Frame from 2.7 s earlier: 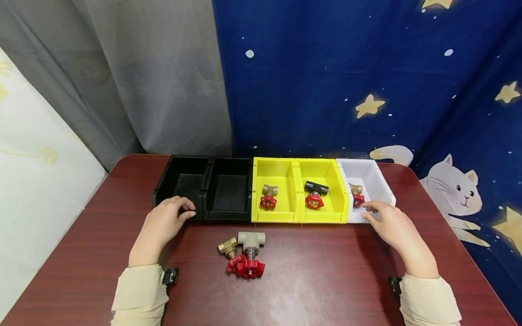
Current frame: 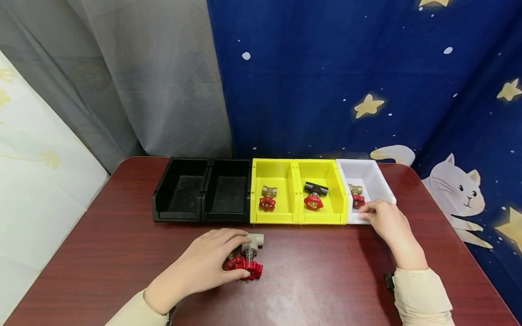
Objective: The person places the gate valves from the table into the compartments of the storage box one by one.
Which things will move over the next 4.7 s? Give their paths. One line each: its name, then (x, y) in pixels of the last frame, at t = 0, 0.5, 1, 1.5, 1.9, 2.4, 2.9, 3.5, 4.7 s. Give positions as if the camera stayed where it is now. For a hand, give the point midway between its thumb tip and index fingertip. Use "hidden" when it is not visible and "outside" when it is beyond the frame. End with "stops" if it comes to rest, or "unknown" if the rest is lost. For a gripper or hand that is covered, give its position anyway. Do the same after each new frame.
beige gate valve with red handwheel: (250, 255) (250, 255) (252, 256) (253, 255) (254, 255) (256, 253) (250, 250) (236, 235) (232, 197)
left hand: (245, 257) (256, 260) (256, 258) (256, 257) (257, 257) (260, 254) (255, 252) (243, 235) (235, 196)

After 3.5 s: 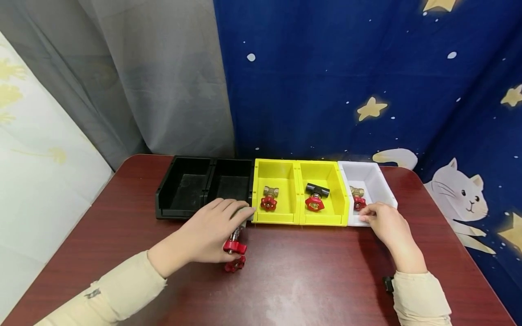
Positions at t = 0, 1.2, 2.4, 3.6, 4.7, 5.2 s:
beige gate valve with red handwheel: (237, 234) (234, 196) (241, 193) (240, 196) (235, 194) (235, 194)
left hand: (244, 234) (237, 195) (241, 192) (239, 195) (235, 194) (235, 213)

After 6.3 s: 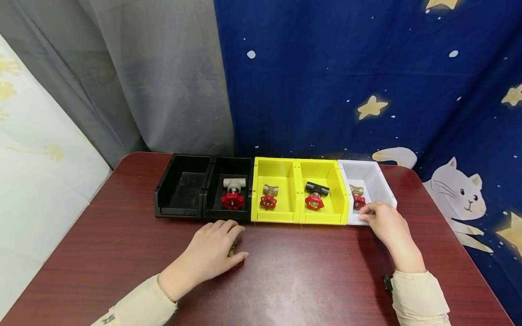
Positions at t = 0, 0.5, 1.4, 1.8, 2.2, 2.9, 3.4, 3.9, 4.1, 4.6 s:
brass gate valve with red handwheel: (232, 253) (234, 251) (236, 252) (235, 251) (232, 252) (220, 251) (206, 251) (195, 239) (191, 232) (182, 222)
left hand: (240, 243) (238, 250) (235, 251) (235, 251) (233, 252) (223, 249) (210, 246) (198, 232) (193, 226) (185, 215)

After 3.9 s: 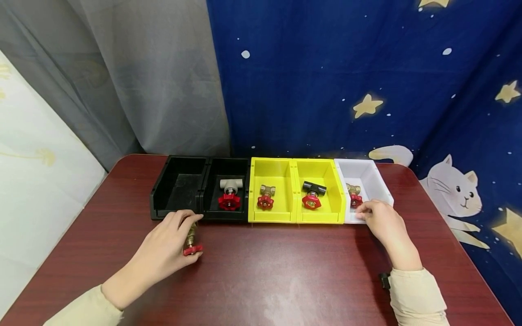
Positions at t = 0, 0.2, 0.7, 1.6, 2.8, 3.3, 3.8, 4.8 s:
brass gate valve with red handwheel: (191, 241) (187, 234) (178, 224) (178, 198) (188, 191) (189, 193) stops
left hand: (194, 233) (190, 228) (181, 217) (181, 195) (188, 191) stops

